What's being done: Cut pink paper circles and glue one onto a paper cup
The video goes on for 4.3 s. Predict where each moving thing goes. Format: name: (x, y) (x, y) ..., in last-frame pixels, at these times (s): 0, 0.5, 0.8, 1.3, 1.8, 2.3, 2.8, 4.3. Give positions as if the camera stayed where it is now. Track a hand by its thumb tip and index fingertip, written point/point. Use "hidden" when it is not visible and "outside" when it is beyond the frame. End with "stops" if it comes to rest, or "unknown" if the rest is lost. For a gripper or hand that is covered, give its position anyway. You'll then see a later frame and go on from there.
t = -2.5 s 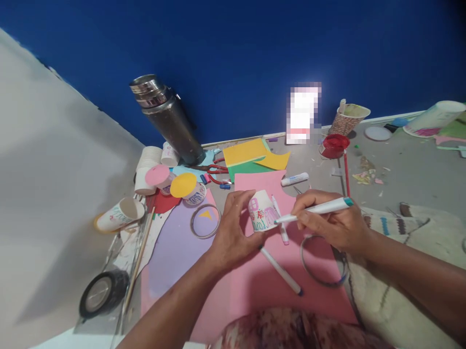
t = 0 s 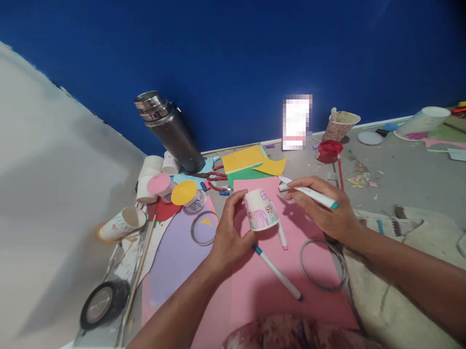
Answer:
white paper cup with house drawings: (261, 210) (261, 210) (261, 210) (265, 214) (265, 214) (267, 216) stops
white marker with teal end: (312, 195) (298, 199) (304, 195) (315, 191) stops
left hand: (253, 228)/(247, 194) (263, 226)/(248, 193) (260, 229)/(248, 194) (265, 234)/(257, 196) (266, 234)/(257, 196) (269, 236)/(259, 198) stops
right hand: (294, 194)/(289, 189) (284, 206)/(280, 191) (289, 197)/(281, 194) (300, 192)/(291, 195) (302, 190)/(292, 193) (303, 190)/(293, 192) (303, 191)/(293, 195) (305, 188)/(296, 197)

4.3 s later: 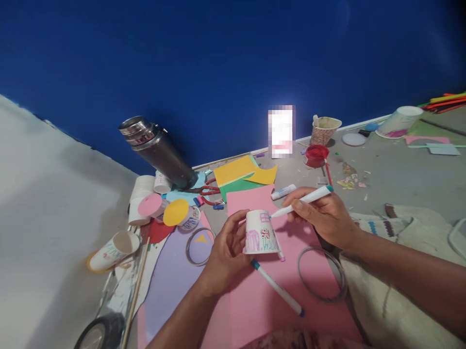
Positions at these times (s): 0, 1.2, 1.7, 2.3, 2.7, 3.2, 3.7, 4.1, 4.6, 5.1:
white paper cup with house drawings: (261, 232) (263, 235) (263, 234) (262, 234) (263, 242) (261, 238) stops
white marker with teal end: (304, 201) (303, 203) (301, 204) (305, 195) (284, 221) (281, 221) (307, 212) (301, 223) stops
left hand: (261, 253)/(251, 214) (268, 258)/(254, 217) (267, 256)/(254, 216) (263, 258)/(252, 216) (272, 265)/(254, 215) (271, 264)/(249, 213) (255, 254)/(249, 218) stops
right hand: (291, 201)/(285, 210) (290, 204)/(282, 210) (289, 205)/(283, 213) (292, 195)/(282, 196) (277, 262)/(265, 215) (276, 265)/(263, 212) (293, 218)/(279, 209) (284, 232)/(273, 227) stops

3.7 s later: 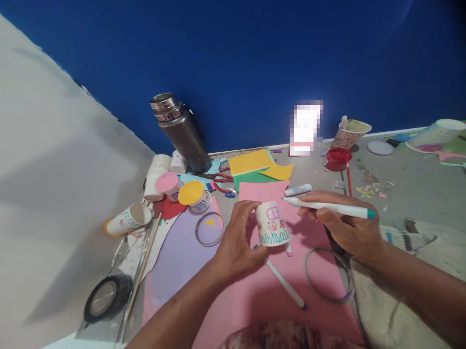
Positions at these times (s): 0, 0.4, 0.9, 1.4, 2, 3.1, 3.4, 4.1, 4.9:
white marker with teal end: (331, 207) (322, 218) (320, 216) (318, 219) (324, 210) (320, 219) (324, 213) (322, 211) (327, 210)
right hand: (315, 212)/(302, 200) (302, 224)/(291, 218) (302, 221)/(292, 217) (300, 222)/(291, 218) (306, 211)/(298, 212) (302, 222)/(293, 220) (305, 215)/(296, 214) (306, 213)/(298, 214) (307, 211)/(299, 213)

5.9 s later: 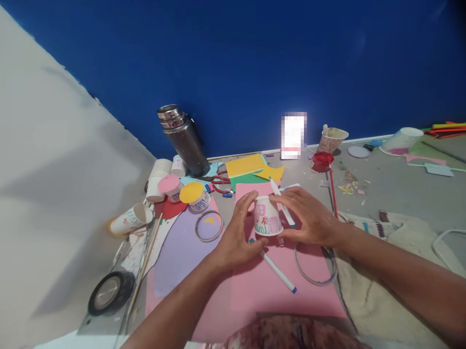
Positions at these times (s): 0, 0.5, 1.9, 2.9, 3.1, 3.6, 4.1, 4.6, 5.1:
white paper cup with house drawings: (267, 216) (270, 216) (236, 194) (243, 196) (247, 199) (246, 203) (239, 197) (241, 198) (244, 199)
white marker with teal end: (282, 203) (282, 204) (281, 188) (281, 192) (281, 192) (281, 192) (281, 193) stops
left hand: (265, 241)/(260, 195) (257, 233)/(261, 200) (219, 197)/(240, 196) (238, 212)/(243, 191) (243, 217)/(249, 194) (241, 210)/(241, 183) (239, 198)/(234, 186) (247, 200)/(239, 183) (250, 201)/(244, 186)
right hand: (275, 235)/(268, 200) (274, 241)/(268, 196) (285, 200)/(281, 201) (281, 209)/(279, 208) (282, 209)/(279, 207) (283, 208)/(276, 200) (282, 208)/(274, 196) (282, 209)/(272, 194) (284, 204)/(275, 191)

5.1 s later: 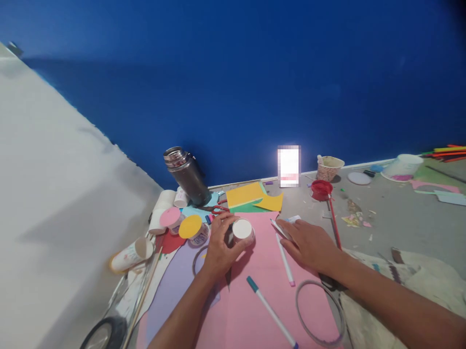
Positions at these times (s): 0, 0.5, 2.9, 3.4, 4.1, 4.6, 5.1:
white paper cup with house drawings: (243, 234) (243, 236) (169, 264) stops
white marker with teal end: (280, 228) (278, 231) (285, 241) (285, 239) (282, 248) (282, 252) (285, 240)
white marker with teal cap and blue end: (272, 312) (272, 312) (272, 312) (272, 312) (279, 325) (285, 343) (244, 229)
left hand: (249, 236)/(242, 221) (250, 243)/(241, 225) (178, 278)/(162, 261) (271, 323)/(271, 284) (277, 334)/(272, 301) (271, 340)/(277, 338) (237, 232)/(237, 234)
right hand: (285, 238)/(276, 222) (283, 237)/(283, 228) (288, 230)/(285, 232) (279, 256)/(282, 228) (293, 260)/(292, 254) (296, 264)/(296, 262) (297, 260)/(298, 260)

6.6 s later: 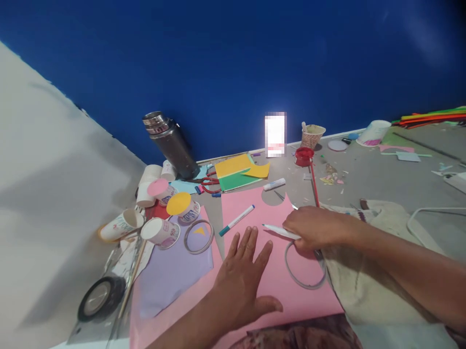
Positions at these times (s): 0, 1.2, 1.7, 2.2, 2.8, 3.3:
white marker with teal end: (281, 231) (285, 202) (286, 203) (288, 205) (305, 175) (295, 181)
white marker with pink end: (284, 235) (281, 208) (283, 207) (285, 206) (301, 176) (291, 181)
white marker with teal cap and blue end: (237, 220) (237, 220) (237, 220) (237, 220) (247, 220) (251, 224)
pink paper sheet with circular cutout: (271, 257) (276, 265) (272, 250) stops
large gray metal ring: (305, 264) (296, 226) (298, 229) (301, 233) (303, 203) (298, 203)
lavender paper sheet: (175, 269) (175, 269) (176, 266) (182, 245) (178, 243) (178, 243)
left hand: (283, 317)/(272, 244) (310, 314)/(321, 293) (203, 302)/(186, 267) (194, 278)/(188, 246) (239, 226)/(243, 227) (236, 227)/(246, 224)
right hand: (303, 241)/(298, 239) (296, 210)/(297, 216) unknown

